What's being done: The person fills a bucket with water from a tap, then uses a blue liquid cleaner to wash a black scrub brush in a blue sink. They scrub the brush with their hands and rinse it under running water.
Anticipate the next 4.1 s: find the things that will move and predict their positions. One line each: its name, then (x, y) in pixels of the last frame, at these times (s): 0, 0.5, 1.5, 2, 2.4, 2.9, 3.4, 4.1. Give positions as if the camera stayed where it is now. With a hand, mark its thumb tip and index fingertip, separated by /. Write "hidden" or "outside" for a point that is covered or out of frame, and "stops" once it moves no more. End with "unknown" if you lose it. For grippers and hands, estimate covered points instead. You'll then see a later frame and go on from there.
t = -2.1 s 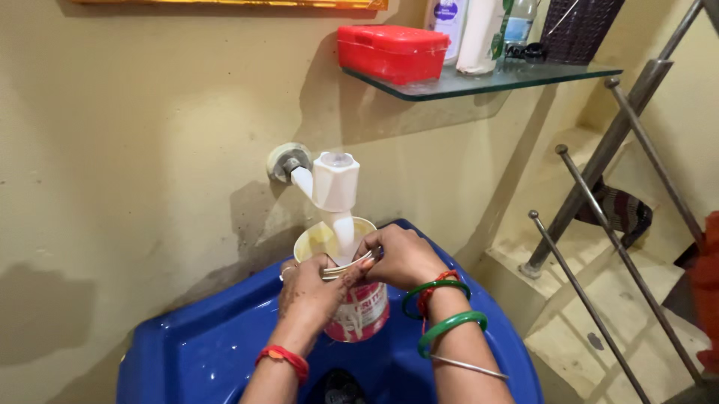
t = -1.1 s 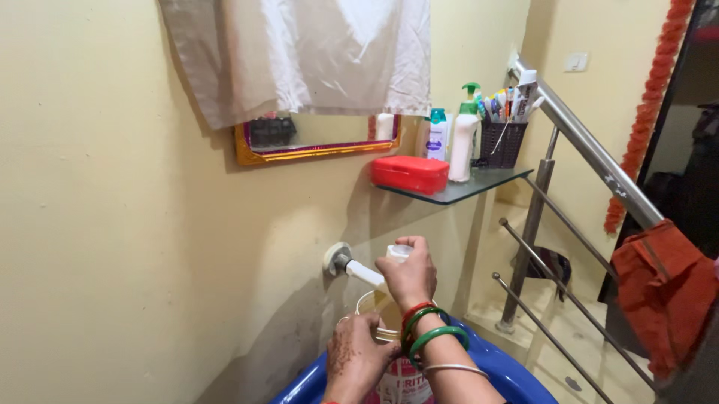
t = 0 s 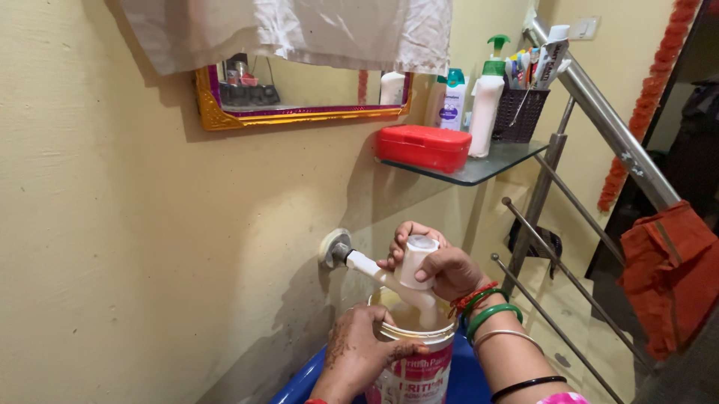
white and red paint bucket: (412, 355) (412, 356) (409, 359) (406, 362) (407, 356) (409, 358) (411, 359) (411, 369)
right hand: (425, 276)/(402, 240) (426, 279)/(402, 240) (419, 274)/(399, 238) (417, 275)/(398, 237) (417, 274)/(398, 237) (418, 275)/(397, 237) (418, 274)/(398, 236) (414, 261)/(397, 231)

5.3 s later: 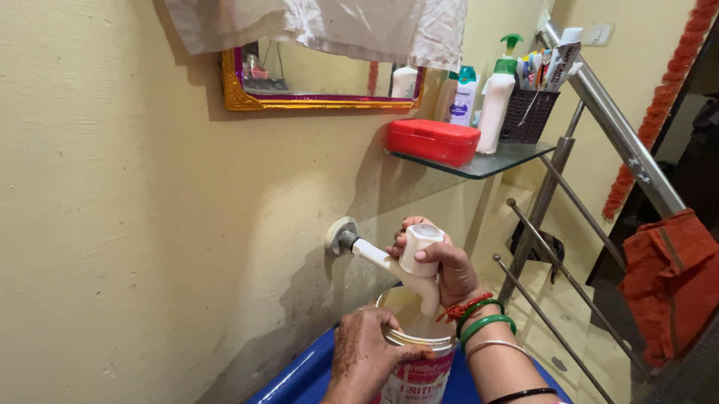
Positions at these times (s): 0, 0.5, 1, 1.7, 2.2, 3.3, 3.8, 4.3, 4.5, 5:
white and red paint bucket: (415, 359) (419, 357) (420, 358) (434, 364) (444, 362) (443, 365) (437, 364) (419, 381) (409, 382) (401, 380)
left hand: (428, 354)/(393, 336) (431, 347)/(394, 323) (429, 346)/(399, 320) (456, 364)/(417, 342) (462, 369)/(422, 348) (429, 313)/(377, 293) (396, 335)/(378, 327) (372, 360)/(375, 354) (364, 363)/(365, 343) (359, 361)/(352, 339)
right hand: (421, 254)/(405, 223) (417, 255)/(405, 244) (436, 252)/(422, 264) (465, 325)/(443, 282) (468, 323)/(431, 301) (461, 309)/(433, 293) (463, 311)/(436, 297) (454, 334)/(429, 325) (447, 340)/(424, 327) (436, 352)/(425, 322)

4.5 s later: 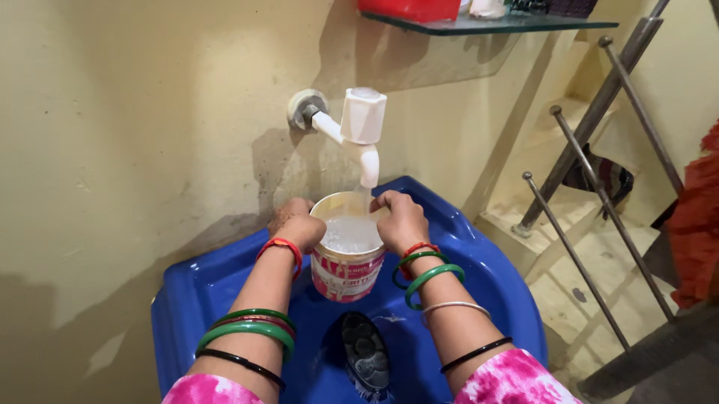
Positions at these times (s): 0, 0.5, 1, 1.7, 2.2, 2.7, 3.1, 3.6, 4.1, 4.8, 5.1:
white and red paint bucket: (347, 249) (340, 247) (346, 251) (356, 252) (355, 254) (341, 260) (296, 260) (275, 261) (252, 251) stops
left hand: (313, 229)/(321, 216) (307, 226)/(308, 209) (313, 226)/(311, 211) (319, 224)/(316, 208) (319, 229)/(315, 209) (306, 233)/(308, 216) (258, 240)/(255, 221) (255, 207)/(259, 206) (383, 197)/(372, 196) (373, 155)/(341, 153) (349, 138)/(325, 123)
right hand: (392, 221)/(373, 208) (376, 228)/(379, 205) (384, 242)/(380, 231) (392, 247)/(387, 233) (392, 248)/(389, 234) (379, 251)/(380, 237) (332, 237)/(332, 230) (342, 221)/(340, 229) (384, 184)/(382, 174) (328, 103)/(350, 102) (342, 99)/(350, 110)

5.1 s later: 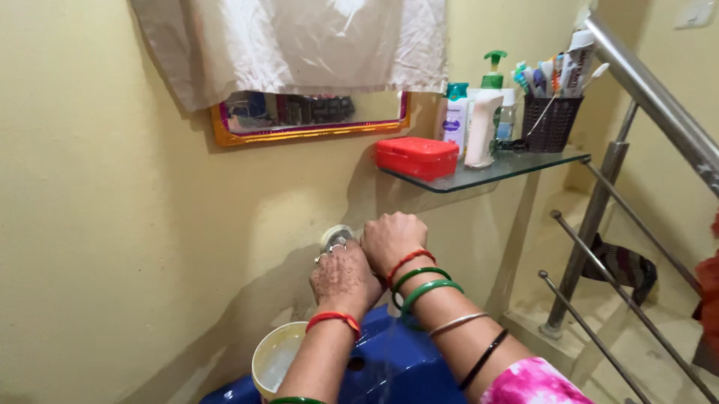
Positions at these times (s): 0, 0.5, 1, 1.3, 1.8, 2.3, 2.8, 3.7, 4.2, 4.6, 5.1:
black scrub brush: outside outside outside outside outside outside (419, 400) outside (566, 340) (498, 297) (454, 320)
left hand: (379, 269)/(358, 256) (393, 263)/(372, 255) (399, 289)/(358, 251) (414, 383)/(398, 350) outside outside (413, 383)/(396, 386) (437, 337)/(391, 312) (511, 287)/(466, 265) (435, 294)/(425, 280) (406, 329)/(400, 291)
right hand: (371, 236)/(378, 242) (374, 239)/(383, 237) (361, 236)/(395, 231) (381, 326)/(402, 324) outside outside outside/(426, 372) (410, 398)/(438, 284) (505, 325)/(535, 246) (464, 298)/(475, 260) (446, 341)/(449, 313)

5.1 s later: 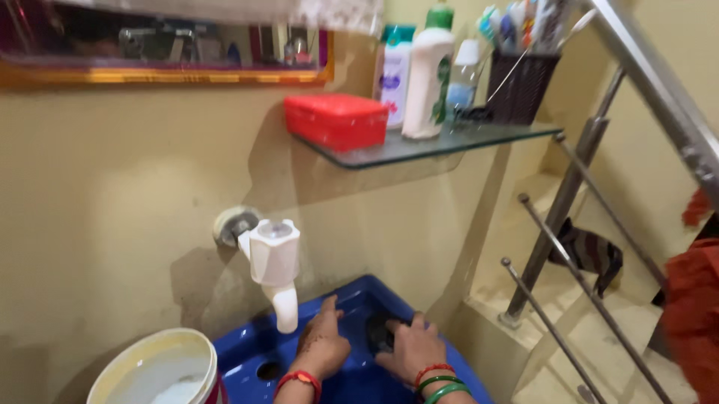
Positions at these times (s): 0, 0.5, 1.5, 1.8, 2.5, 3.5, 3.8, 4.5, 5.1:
black scrub brush: (385, 339) (370, 336) (350, 318) (352, 317) (361, 323) (323, 324) (358, 292) (329, 326) (335, 334)
left hand: (334, 343)/(333, 294) (323, 358)/(319, 329) (298, 363)/(300, 351) (300, 365)/(305, 353) (299, 382)/(300, 344) (292, 347)/(291, 328) (293, 346)/(291, 326) (295, 336)/(291, 314) (304, 334)/(298, 311)
right hand: (379, 358)/(389, 322) (366, 357)/(369, 317) (343, 345)/(352, 307) (342, 344)/(355, 305) (355, 352)/(356, 309) (327, 340)/(321, 301) (343, 317)/(363, 278) (332, 343)/(326, 306) (334, 303)/(339, 300)

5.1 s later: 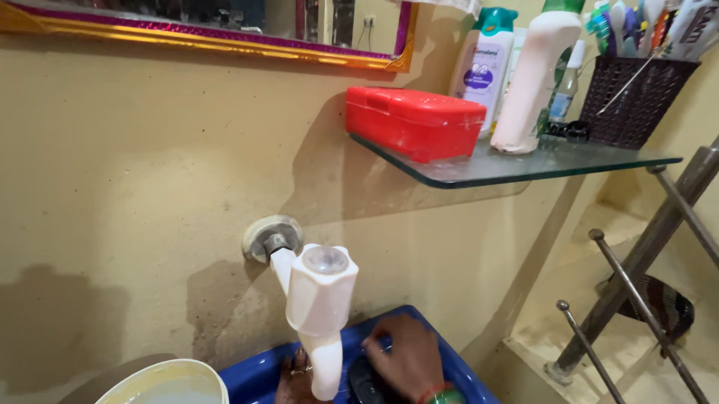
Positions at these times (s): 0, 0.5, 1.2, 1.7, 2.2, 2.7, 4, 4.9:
left hand: (328, 372)/(323, 341) (323, 391)/(324, 351) (329, 389)/(328, 351) (326, 391)/(327, 361) outside/(423, 366) outside outside outside
right hand: (370, 344)/(376, 340) (367, 310)/(370, 318) (368, 315)/(377, 321) (363, 352)/(364, 355) (538, 363)/(532, 362) outside outside outside

